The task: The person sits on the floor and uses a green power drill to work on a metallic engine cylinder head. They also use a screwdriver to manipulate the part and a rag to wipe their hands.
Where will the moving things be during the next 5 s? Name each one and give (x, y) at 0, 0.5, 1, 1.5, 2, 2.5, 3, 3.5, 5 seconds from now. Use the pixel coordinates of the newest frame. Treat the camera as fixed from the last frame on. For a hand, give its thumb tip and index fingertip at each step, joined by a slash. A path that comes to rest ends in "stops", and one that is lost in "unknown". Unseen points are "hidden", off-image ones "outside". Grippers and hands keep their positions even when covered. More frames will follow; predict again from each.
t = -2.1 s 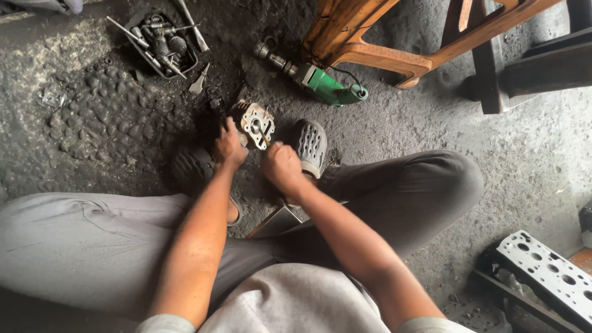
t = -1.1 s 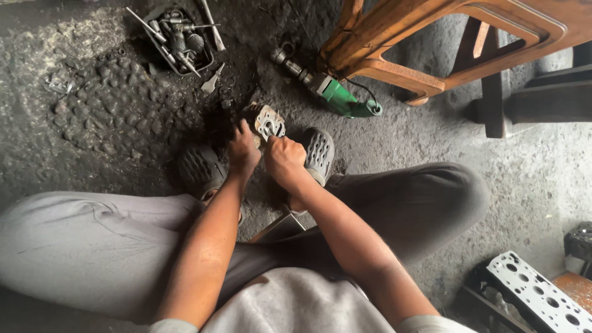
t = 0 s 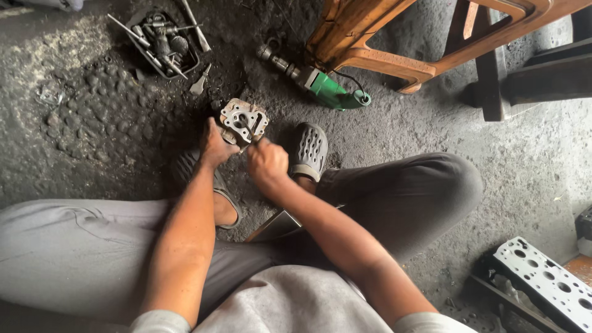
metal engine cylinder head: (242, 122) (253, 124) (256, 120) (258, 115) (261, 110) (272, 188) (269, 193) (247, 166) (202, 163)
green and yellow screwdriver: (252, 139) (262, 133) (261, 131) (301, 53) outside (442, 50) (426, 78) (424, 89) (286, 109)
left hand: (243, 146)/(209, 107) (246, 146)/(227, 102) (242, 137)/(232, 101) (247, 136)/(232, 97) (219, 163)/(183, 67) (216, 211)/(182, 158) (192, 227)/(170, 167) (186, 207)/(196, 89) (165, 105)/(202, 92)
right hand: (253, 151)/(259, 153) (265, 141)/(265, 145) (253, 147)/(256, 146) (310, 83)/(330, 73) (327, 71)/(316, 64) (354, 151)/(348, 143) (344, 150)/(337, 148) (328, 145)/(326, 137) (267, 163)/(263, 143)

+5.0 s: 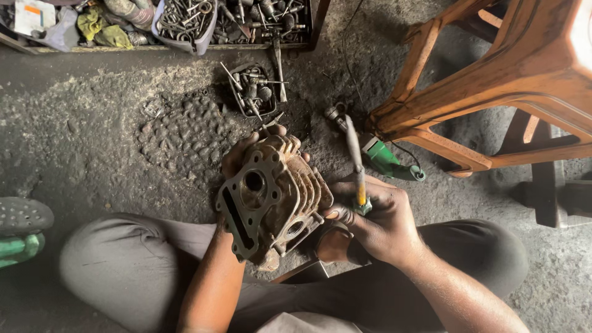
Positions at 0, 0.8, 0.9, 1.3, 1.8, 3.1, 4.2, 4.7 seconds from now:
metal engine cylinder head: (272, 199) (282, 181) (285, 176) (283, 170) (275, 188) (279, 189) (302, 160) (311, 164)
green and yellow screwdriver: (358, 171) (377, 138) (382, 131) (381, 123) (383, 151) (334, 142) (388, 113) (307, 140)
left hand: (258, 144)/(287, 140) (260, 132)/(282, 127) (256, 127)/(277, 122) (245, 139)/(265, 133) (257, 131)/(275, 127) (268, 145)/(288, 139) (292, 145)/(303, 144) (282, 147)/(294, 167)
right hand: (330, 214)/(330, 195) (340, 191)/(340, 159) (344, 184)/(342, 156) (344, 175)/(338, 157) (337, 207)/(336, 177) (329, 209)/(328, 169) (346, 164)/(347, 157) (317, 176)/(330, 168)

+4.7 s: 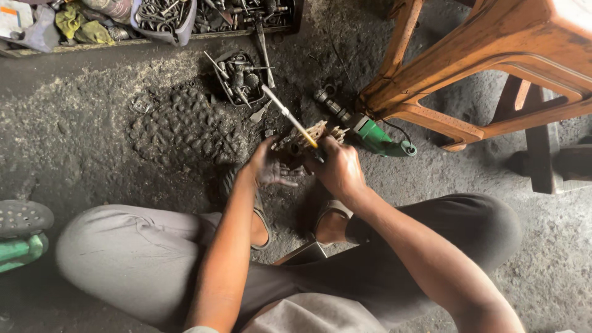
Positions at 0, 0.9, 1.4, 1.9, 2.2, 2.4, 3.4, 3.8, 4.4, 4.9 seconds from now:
metal engine cylinder head: (303, 148) (287, 158) (290, 159) (289, 160) (288, 158) (286, 161) (281, 159) (281, 161) (281, 161) (274, 158)
green and yellow screwdriver: (296, 123) (299, 160) (324, 169) (310, 172) (306, 165) (302, 165) (310, 166) (302, 169) (308, 163) (299, 174)
left hand: (274, 134)/(288, 153) (286, 139)/(270, 135) (295, 136)/(281, 128) (294, 146)/(285, 140) (291, 146)/(288, 149) (287, 147)/(284, 149) (280, 148)/(269, 135) (282, 147)/(274, 139) (283, 148)/(277, 137) (273, 139)/(267, 141)
right hand: (309, 159)/(321, 150) (296, 177)/(304, 176) (346, 171)/(341, 157) (322, 179)/(325, 175) (323, 169)/(325, 175) (316, 167)/(321, 168) (321, 165)/(329, 159) (309, 171)/(321, 167) (312, 164)/(325, 156) (313, 176)/(322, 176)

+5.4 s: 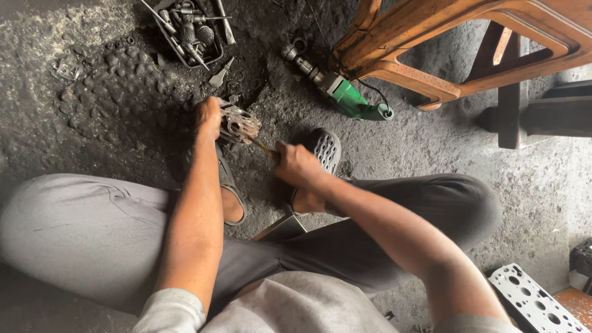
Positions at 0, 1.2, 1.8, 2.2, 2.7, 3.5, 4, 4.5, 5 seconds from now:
metal engine cylinder head: (237, 124) (236, 120) (244, 121) (253, 126) (254, 132) (245, 134) (240, 135) (239, 141) (245, 147)
green and yellow screwdriver: (264, 147) (313, 79) (291, 137) (273, 146) (277, 143) (266, 148) (266, 143) (247, 161) (302, 94)
left hand: (221, 96)/(219, 105) (216, 90)/(221, 96) (217, 85)/(229, 97) (231, 90)/(238, 106) (239, 106)/(236, 113) (227, 109)/(230, 114) (220, 109)/(226, 114) (213, 119)/(220, 127) (224, 132)/(225, 130)
right hand: (273, 152)/(279, 147) (313, 106)/(319, 109) (296, 152)/(299, 151) (281, 157)/(284, 165) (288, 156)/(286, 147) (277, 156)/(277, 152) (278, 145)/(278, 142) (253, 178)/(252, 170) (299, 117)/(308, 113)

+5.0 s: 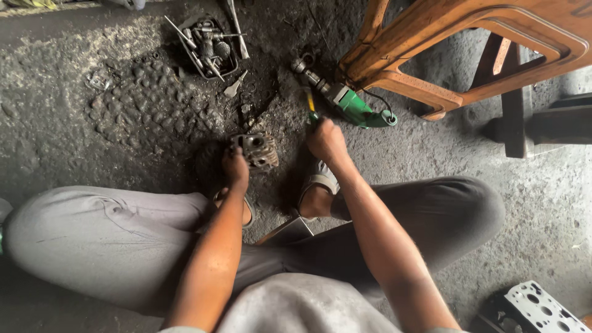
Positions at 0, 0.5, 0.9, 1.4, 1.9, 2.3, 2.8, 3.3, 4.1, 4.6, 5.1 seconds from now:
gray-green rag: hidden hidden hidden outside outside (246, 119) (237, 116) outside outside outside (243, 92)
left hand: (236, 140)/(237, 138) (247, 142)/(219, 141) (167, 25)/(113, 3) outside outside (267, 78)/(276, 67) outside outside outside outside (253, 81)/outside
right hand: (307, 125)/(315, 122) (310, 137)/(317, 113) (296, 140)/(300, 122) (290, 141)/(291, 128) (284, 122)/(285, 105) (279, 112)/(290, 70) (235, 153)/(235, 138) outside outside (250, 66)/outside (247, 108)/(239, 78)

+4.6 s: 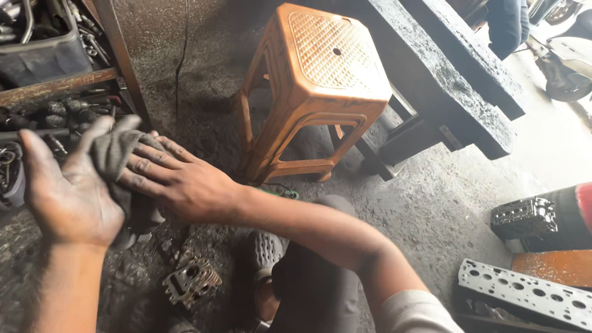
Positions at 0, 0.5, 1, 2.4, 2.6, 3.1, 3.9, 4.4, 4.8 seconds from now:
green power drill: (276, 191) (276, 191) (276, 191) (259, 195) (252, 200) (214, 242) (259, 263) (268, 266) (265, 268)
gray-green rag: (125, 171) (158, 235) (155, 198) hidden hidden hidden hidden hidden hidden
round grinding stone bit: (204, 188) (204, 188) (204, 188) (204, 188) (188, 183) (90, 196) (183, 222) (126, 210) (126, 210)
left hand: (11, 137)/(104, 114) (165, 223)/(114, 148) (145, 204)/(144, 178) (62, 226)/(38, 221) (135, 208)/(127, 216) (148, 199)/(147, 205) (190, 219)/(197, 219) (126, 224)/(108, 230) (141, 217)/(132, 220)
right hand: (158, 211)/(115, 173) (168, 246)/(150, 223) (171, 189)/(164, 177) (276, 193)/(255, 184) (274, 198)/(250, 189) (259, 233)/(228, 209) (302, 266)/(272, 250) (313, 276)/(284, 259) (314, 280)/(288, 265)

